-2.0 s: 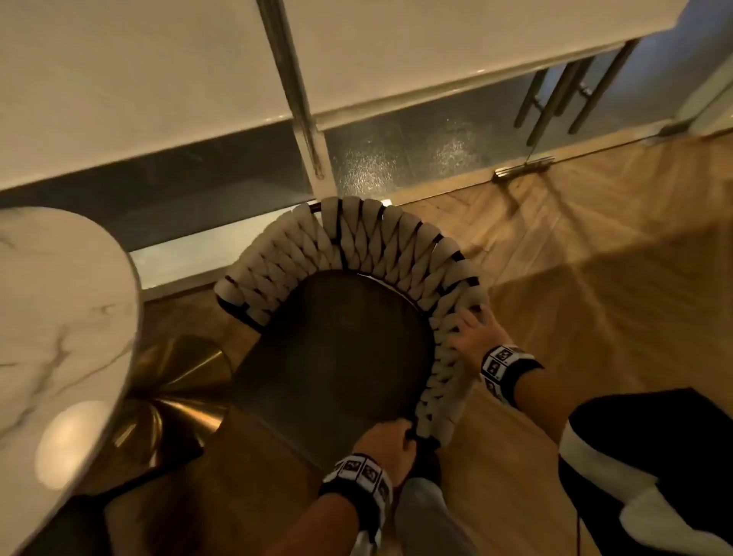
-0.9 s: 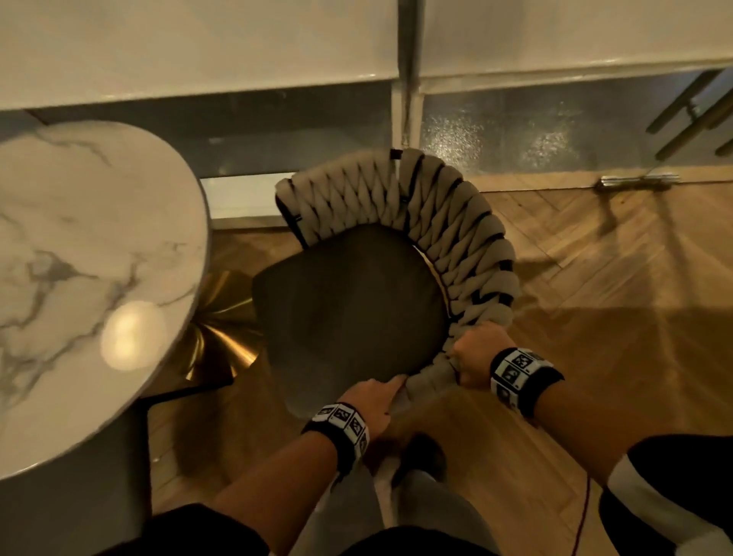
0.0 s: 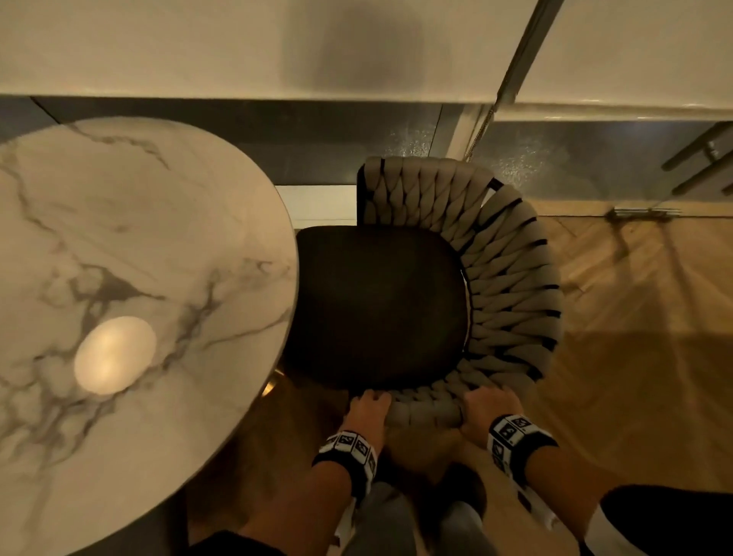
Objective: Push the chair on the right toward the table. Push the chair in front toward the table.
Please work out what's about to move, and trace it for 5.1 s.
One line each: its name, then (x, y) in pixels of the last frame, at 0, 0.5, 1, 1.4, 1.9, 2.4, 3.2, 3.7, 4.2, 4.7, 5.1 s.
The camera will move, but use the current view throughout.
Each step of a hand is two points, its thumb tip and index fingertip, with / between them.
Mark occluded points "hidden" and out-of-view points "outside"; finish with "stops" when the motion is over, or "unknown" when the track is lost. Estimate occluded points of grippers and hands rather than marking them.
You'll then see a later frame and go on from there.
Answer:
gray woven-back chair: (155, 533) (155, 533) (155, 533) (155, 533) (155, 533) (142, 533) (131, 533) (140, 541) (127, 544) outside (146, 542)
left hand: (376, 420)/(384, 398) (334, 474)/(338, 461) unknown
right hand: (463, 422)/(464, 410) (480, 443)/(473, 444) unknown

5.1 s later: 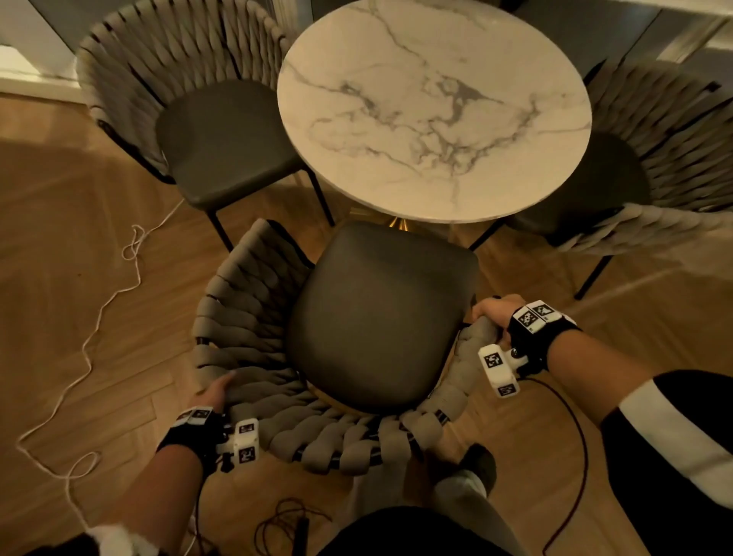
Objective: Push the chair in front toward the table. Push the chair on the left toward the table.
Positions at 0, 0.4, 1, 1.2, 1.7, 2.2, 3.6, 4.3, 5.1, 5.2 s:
gray woven-back chair: (346, 344) (371, 355) (379, 331) (395, 325) (408, 330) (473, 395) stops
gray woven-back chair: (204, 109) (204, 109) (204, 109) (204, 109) (204, 109) (204, 109) (204, 109) (180, 82) (183, 97) (184, 104)
left hand: (237, 376)/(223, 392) (250, 382)/(233, 381) (287, 378)/(269, 377) (310, 379)/(289, 381) (339, 402)/(321, 408) unknown
right hand: (473, 322)/(481, 324) (495, 335)/(508, 337) (498, 301)/(515, 300) (518, 284)/(534, 283) (547, 347)/(544, 342) unknown

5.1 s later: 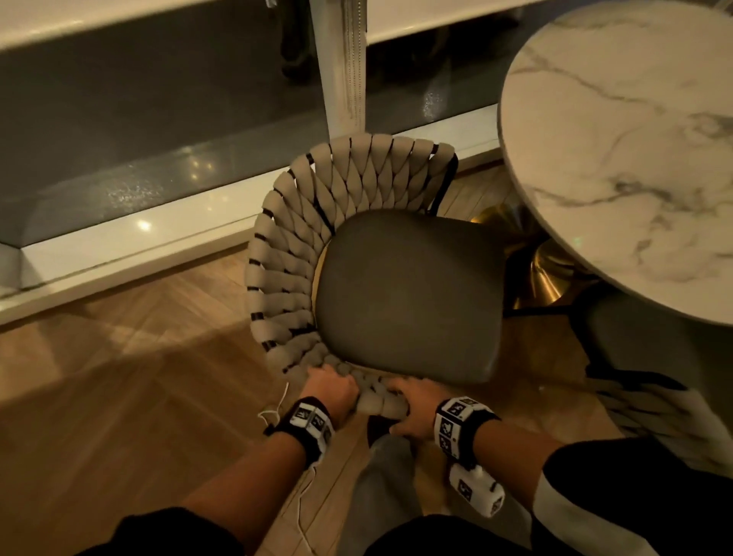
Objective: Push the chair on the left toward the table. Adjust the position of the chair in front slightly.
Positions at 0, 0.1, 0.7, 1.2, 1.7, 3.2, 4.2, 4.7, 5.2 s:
gray woven-back chair: (664, 367) (664, 367) (664, 367) (664, 367) (664, 367) (664, 367) outside outside outside
gray woven-back chair: (369, 281) (376, 289) (376, 294) (367, 289) (364, 272) (389, 287) stops
left hand: (349, 404)/(339, 389) (367, 426)/(358, 412) (274, 319)/(251, 319) (279, 350)/(265, 362) (298, 351)/(259, 333) (436, 546)/(425, 544) outside outside outside
right hand: (390, 432)/(387, 389) (400, 439)/(399, 406) (412, 434)/(409, 401) (463, 404)/(441, 386) (465, 367)/(459, 359) outside outside outside outside

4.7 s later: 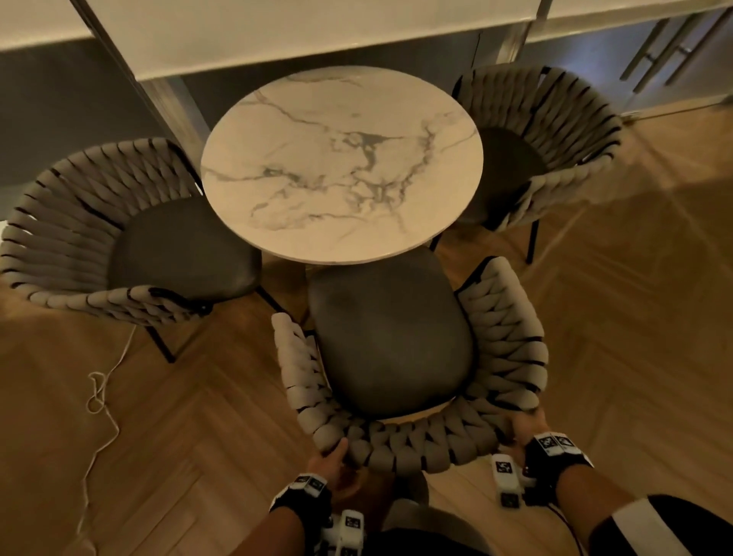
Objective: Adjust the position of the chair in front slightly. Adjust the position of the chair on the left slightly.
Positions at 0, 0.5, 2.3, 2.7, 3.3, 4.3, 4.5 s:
gray woven-back chair: (407, 361) (401, 364) (374, 344) (379, 341) (373, 340) (195, 225) (195, 225)
left hand: (350, 442)/(349, 451) (334, 445)/(331, 451) (292, 406)/(296, 416) (302, 403)/(309, 410) (289, 404)/(291, 415) (51, 308)/(36, 292) (48, 296)/(43, 284)
right hand: (496, 403)/(516, 405) (495, 423)/(510, 415) (458, 384)/(459, 391) (468, 377)/(470, 386) (458, 376)/(464, 386) (115, 295)/(129, 283) (121, 302)/(134, 286)

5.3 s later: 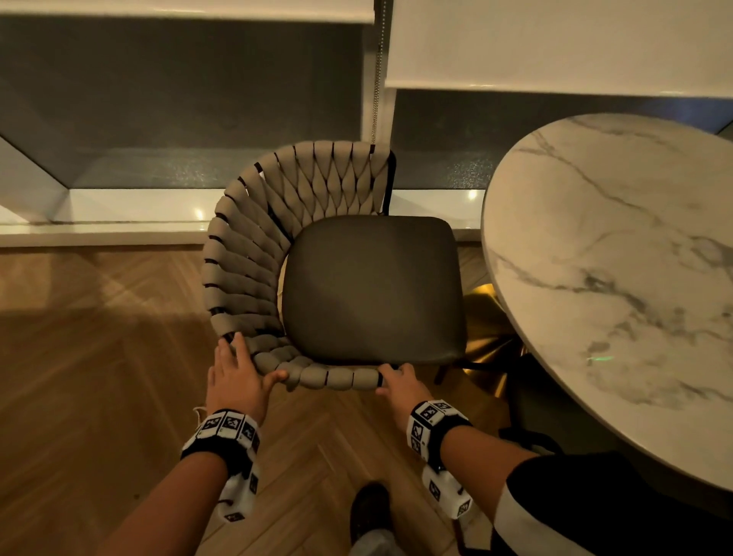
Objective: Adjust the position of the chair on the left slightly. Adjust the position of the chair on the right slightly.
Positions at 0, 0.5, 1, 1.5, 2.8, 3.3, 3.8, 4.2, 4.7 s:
gray woven-back chair: (334, 273) (346, 245) (355, 242) (364, 238) stops
left hand: (282, 368)/(237, 335) (301, 328)/(283, 315) (314, 323)/(297, 309) (324, 317)/(311, 305) (327, 316)/(312, 304) (305, 416)/(302, 411) unknown
right hand: (379, 390)/(378, 381) (393, 348)/(393, 342) (404, 341)/(405, 336) (415, 342)/(415, 334) (419, 339)/(418, 319) (542, 439)/(535, 438) unknown

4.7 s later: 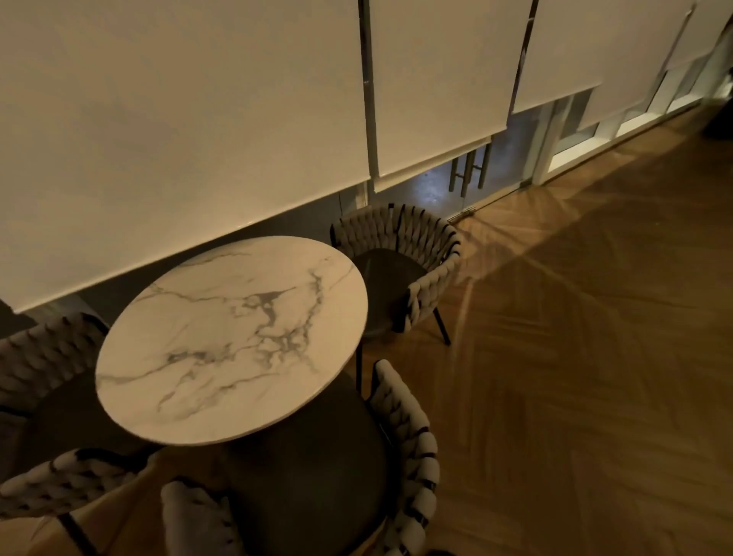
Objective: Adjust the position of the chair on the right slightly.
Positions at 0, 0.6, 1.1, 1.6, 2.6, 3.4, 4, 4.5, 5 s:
gray woven-back chair: (395, 269) (395, 269) (395, 269) (395, 269) (392, 256) (382, 255) stops

